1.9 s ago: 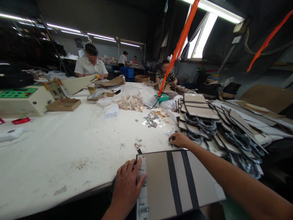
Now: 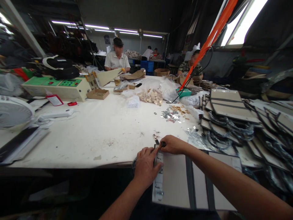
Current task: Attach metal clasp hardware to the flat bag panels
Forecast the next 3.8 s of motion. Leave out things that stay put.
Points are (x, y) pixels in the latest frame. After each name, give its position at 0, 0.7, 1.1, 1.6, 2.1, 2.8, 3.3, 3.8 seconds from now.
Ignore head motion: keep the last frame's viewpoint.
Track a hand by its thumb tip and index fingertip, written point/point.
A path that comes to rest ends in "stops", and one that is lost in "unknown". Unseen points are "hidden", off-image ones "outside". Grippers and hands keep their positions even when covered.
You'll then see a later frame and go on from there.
beige bag panel with black straps: (197, 182) (171, 167) (167, 170) (201, 179) (197, 177) (194, 176) (201, 176) (221, 187)
small hand tool with olive handle: (163, 144) (163, 149) (166, 149) (182, 142) (171, 135) (167, 130) (168, 134) (238, 170)
left hand: (160, 163)/(160, 147) (158, 157)/(154, 151) (161, 161)/(158, 161) (161, 149)/(156, 150) (160, 149)/(156, 149) (158, 148)/(155, 150) (165, 144)/(157, 150) (199, 149)/(193, 152)
right hand: (161, 150)/(161, 150) (161, 154)/(162, 154) (162, 155)/(164, 156) (173, 126)/(176, 135) (174, 124)/(174, 135) (160, 126)/(163, 137) (161, 130)/(163, 139) (230, 168)/(224, 166)

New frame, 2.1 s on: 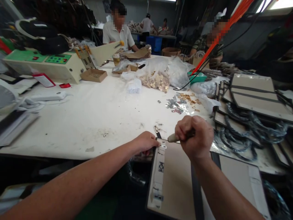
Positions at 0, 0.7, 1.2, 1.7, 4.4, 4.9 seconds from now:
beige bag panel with black straps: (204, 186) (200, 186) (209, 186) (244, 219) (256, 90) (256, 85)
small hand tool with olive handle: (178, 136) (172, 130) (173, 133) (270, 195) (282, 129) outside
left hand: (160, 145)/(155, 145) (158, 144)/(154, 147) (167, 142)/(157, 147) (222, 167)/(208, 166) (231, 86)/(219, 92) (245, 74)/(238, 81)
right hand: (184, 122)/(181, 136) (163, 124)/(165, 137) (163, 127)/(166, 139) (258, 190)/(248, 185) (285, 111)/(284, 118) outside

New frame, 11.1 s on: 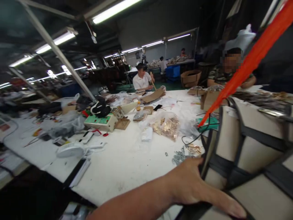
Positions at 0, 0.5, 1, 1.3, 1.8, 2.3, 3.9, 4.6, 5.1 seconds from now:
beige bag panel with black straps: (263, 196) (127, 168) (109, 162) (112, 162) (114, 164) (112, 161) outside outside outside
stack of beige bag panels: (245, 165) (118, 163) (110, 164) (116, 168) (111, 182) (102, 182) (105, 171) stops
small hand tool with olive handle: hidden hidden hidden (135, 183) (131, 214) (101, 218) outside outside outside
left hand: outside/(249, 186) (83, 196)/(105, 173) (89, 162)/(98, 154) (108, 158)/(105, 155) (103, 160)/(99, 158) (88, 171)/(87, 168) unknown

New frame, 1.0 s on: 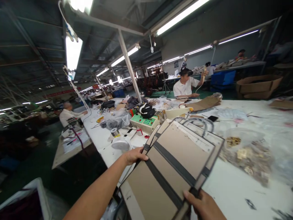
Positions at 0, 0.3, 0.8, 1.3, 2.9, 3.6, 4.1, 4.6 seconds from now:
beige bag panel with black straps: (167, 171) (161, 169) (160, 172) (160, 167) outside hidden outside outside
stack of beige bag panels: (169, 174) (168, 180) (162, 197) (150, 190) (157, 179) stops
left hand: (147, 161)/(151, 154) (157, 162)/(152, 156) (151, 162)/(145, 157) (134, 167)/(133, 163) unknown

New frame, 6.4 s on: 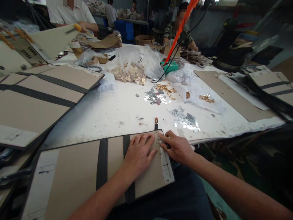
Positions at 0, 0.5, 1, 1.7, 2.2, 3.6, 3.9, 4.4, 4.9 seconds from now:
beige bag panel with black straps: (108, 171) (110, 156) (111, 162) (106, 175) (105, 177) (109, 170) (106, 156) (111, 146) (106, 160)
small hand tool with olive handle: (168, 145) (184, 141) (173, 130) (179, 124) (165, 132) (168, 146) (170, 124) (165, 99) (181, 108)
small rectangular metal plate: hidden hidden hidden (167, 129) (155, 137) stops
left hand: (155, 149)/(156, 136) (152, 147)/(155, 135) (151, 148)/(154, 135) (154, 151)/(154, 136) (154, 151)/(153, 137) (156, 151)/(154, 134) (151, 152)/(151, 134) (148, 152)/(150, 134) (152, 151)/(152, 134)
right hand: (163, 144)/(158, 134) (161, 144)/(156, 134) (167, 131)/(166, 127) (169, 127)/(169, 129) (159, 135)/(161, 138) (164, 150)/(164, 150) (164, 128)/(162, 128) (162, 101)/(163, 99) (166, 101)/(167, 101)

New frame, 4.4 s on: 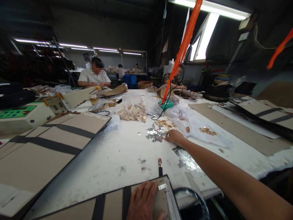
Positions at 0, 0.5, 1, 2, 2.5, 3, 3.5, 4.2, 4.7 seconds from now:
beige bag panel with black straps: (112, 205) outside outside outside outside outside outside outside outside
small hand tool with olive handle: (168, 135) (186, 146) (185, 210) (180, 211) (181, 213) (183, 215) (182, 215) (189, 198) (167, 189)
small metal clasp washer: hidden (170, 138) (173, 217) (172, 215) (174, 217) stops
left hand: (158, 214)/(158, 183) (162, 212)/(160, 184) (170, 213)/(162, 185) outside/(165, 188) outside/(166, 189) outside/(166, 190) outside/(165, 190) outside/(165, 188) outside/(164, 188)
right hand: (166, 138)/(166, 136) (170, 138)/(170, 139) outside (176, 214)/(173, 218) (178, 214)/(173, 218) (178, 217)/(173, 219) (178, 218)/(173, 218) (186, 166)/(191, 178) (167, 164)/(175, 178)

